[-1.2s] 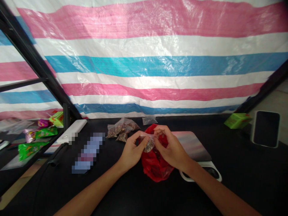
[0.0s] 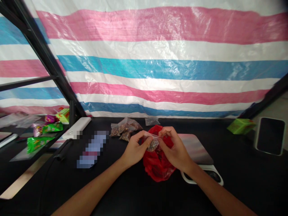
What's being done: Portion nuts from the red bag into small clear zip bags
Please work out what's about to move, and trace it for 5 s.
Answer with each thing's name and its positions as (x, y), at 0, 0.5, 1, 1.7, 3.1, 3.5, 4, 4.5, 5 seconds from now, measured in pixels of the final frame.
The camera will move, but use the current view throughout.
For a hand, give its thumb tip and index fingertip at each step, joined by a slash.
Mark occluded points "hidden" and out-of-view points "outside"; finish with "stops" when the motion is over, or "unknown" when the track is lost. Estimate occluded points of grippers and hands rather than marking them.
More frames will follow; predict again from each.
red plastic bag of nuts: (159, 160) (159, 160) (159, 160) (159, 160) (159, 160) (159, 160) (156, 148) (158, 151) (154, 142)
small clear zip bag of nuts: (153, 143) (155, 146) (155, 146) (130, 127) hidden (130, 131) stops
small clear zip bag: (152, 121) (152, 121) (152, 121) (152, 121) (142, 131) (143, 137) (145, 141) (145, 145) (136, 133)
small clear plastic scoop cup: hidden hidden hidden (166, 142) (155, 138) (156, 146) (160, 141) (161, 136) (159, 134)
left hand: (153, 137)/(155, 139) (155, 140)/(156, 140) (155, 142)/(156, 143) (125, 122)/(127, 121) (143, 129)/(144, 126) (146, 134)/(145, 139) (147, 151)/(149, 141) (150, 149)/(149, 143) (146, 136)/(143, 132)
right hand: (160, 137)/(161, 136) (160, 138)/(162, 135) (158, 141)/(158, 137) (162, 141)/(158, 138) (154, 145)/(148, 140) (158, 150)/(155, 147) (164, 146)/(157, 141) (165, 138)/(158, 133) (165, 137)/(157, 130)

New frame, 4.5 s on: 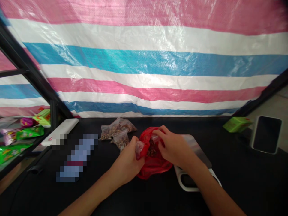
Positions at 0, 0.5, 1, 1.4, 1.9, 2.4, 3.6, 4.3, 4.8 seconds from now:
red plastic bag of nuts: (153, 156) (148, 146) (149, 147) (153, 147) (149, 143) (149, 143) (149, 149) stops
small clear zip bag: (139, 148) (129, 135) (132, 138) (142, 153) (140, 149) (133, 141) (135, 140) (138, 144) (137, 140)
small clear plastic scoop cup: (156, 139) (154, 136) (157, 136) (157, 137) (158, 139) (154, 141) (146, 136) (143, 139) (143, 136)
left hand: (144, 154)/(143, 147) (140, 140)/(137, 135) (131, 140)/(132, 135) (143, 154)/(143, 150) (143, 149)/(143, 147) (146, 141)/(139, 142) (141, 140)/(141, 134) (143, 146)/(140, 127) (142, 141)/(139, 123)
right hand: (160, 141)/(153, 134) (161, 140)/(152, 132) (164, 140)/(153, 133) (167, 142)/(157, 135) (166, 143)/(157, 136) (158, 145)/(153, 140) (149, 141)/(146, 128) (144, 145)/(142, 137) (147, 142)/(143, 133)

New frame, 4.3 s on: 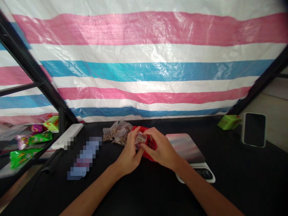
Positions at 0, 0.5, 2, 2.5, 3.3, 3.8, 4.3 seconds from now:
red plastic bag of nuts: (148, 146) (148, 146) (150, 144) (150, 144) (148, 140) (145, 141) (145, 141)
small clear plastic scoop cup: (142, 138) (142, 135) (153, 135) (156, 139) (155, 137) (150, 138) (149, 139)
left hand: (142, 145)/(139, 128) (141, 140)/(138, 124) (139, 136)/(140, 134) (144, 146)/(139, 139) (143, 145)/(141, 133) (139, 149)/(139, 133) (139, 147)/(139, 131)
right hand: (143, 143)/(142, 136) (146, 140)/(142, 133) (157, 134)/(152, 133) (161, 138)/(154, 136) (160, 140)/(152, 134) (154, 140)/(148, 135) (154, 142)/(147, 138)

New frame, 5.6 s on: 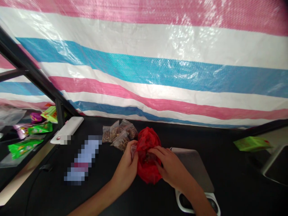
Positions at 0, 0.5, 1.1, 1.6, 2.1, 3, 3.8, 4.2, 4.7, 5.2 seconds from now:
red plastic bag of nuts: (148, 156) (149, 157) (148, 157) (147, 155) (146, 155) (146, 157) (152, 149) (152, 149) (152, 149) (151, 172)
small clear zip bag: (134, 150) (133, 151) (134, 148) (132, 146) (130, 147) (132, 149) (144, 159) (145, 161) (132, 153) (131, 165)
small clear plastic scoop cup: (152, 157) (153, 156) (154, 153) (156, 150) (158, 144) (155, 150) (148, 157) (150, 158) (150, 160) (154, 169)
left hand: (139, 150)/(140, 143) (141, 150)/(141, 147) (140, 154)/(141, 145) (138, 153)/(140, 144) (141, 154)/(137, 142) (145, 153)/(141, 144) (148, 163)/(148, 144) (147, 166)/(150, 146) (136, 153)/(139, 144) (138, 164)/(137, 152)
right hand: (158, 161)/(147, 152) (161, 161)/(149, 153) (158, 158)/(151, 149) (161, 156)/(154, 148) (164, 150)/(158, 141) (160, 155)/(154, 150) (154, 163)/(144, 152) (151, 163)/(146, 155) (154, 161)/(145, 157) (161, 170)/(150, 176)

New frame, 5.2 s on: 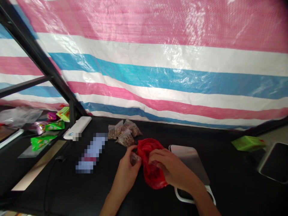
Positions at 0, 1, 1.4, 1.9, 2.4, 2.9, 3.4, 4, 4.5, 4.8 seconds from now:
red plastic bag of nuts: (151, 162) (151, 187) stops
small clear zip bag: (135, 158) (135, 169) (134, 169) (107, 182) (102, 182) (98, 184) (100, 185) (117, 175) (124, 172) (130, 169)
left hand: (141, 158)/(139, 148) (141, 164)/(141, 161) (138, 167)/(132, 153) (114, 179)/(103, 166) (108, 178)/(96, 169) (105, 180)/(97, 170) (107, 180)/(99, 170) (121, 175)/(116, 162) unknown
right hand: (160, 162)/(151, 167) (160, 167)/(154, 164) (157, 167)/(151, 162) (136, 160)/(132, 153) (121, 179)/(120, 177) (121, 151)/(120, 152) (127, 164)/(125, 165) (127, 169)/(123, 172) (131, 170)/(122, 170) (142, 158)/(132, 157)

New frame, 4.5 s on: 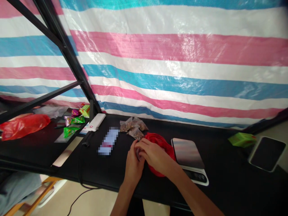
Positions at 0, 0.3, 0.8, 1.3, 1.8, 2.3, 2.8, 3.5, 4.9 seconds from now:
red plastic bag of nuts: (161, 152) (161, 152) (161, 152) (161, 152) (156, 154) (154, 158) (152, 155) (156, 156) (156, 156)
small clear zip bag: (135, 154) (140, 153) (124, 163) (133, 161) (139, 145) (136, 169) (138, 161) (126, 158) (147, 155)
small clear plastic scoop cup: (162, 151) (162, 151) (162, 151) (162, 151) (159, 151) hidden hidden (158, 148) (165, 138)
right hand: (142, 151)/(135, 150) (150, 141)/(143, 140) (142, 147)/(143, 144) (136, 158)/(133, 159) (161, 152)/(157, 146) (166, 160)/(156, 151) (156, 154)/(149, 148) (163, 150)/(159, 144) (168, 141)/(164, 134)

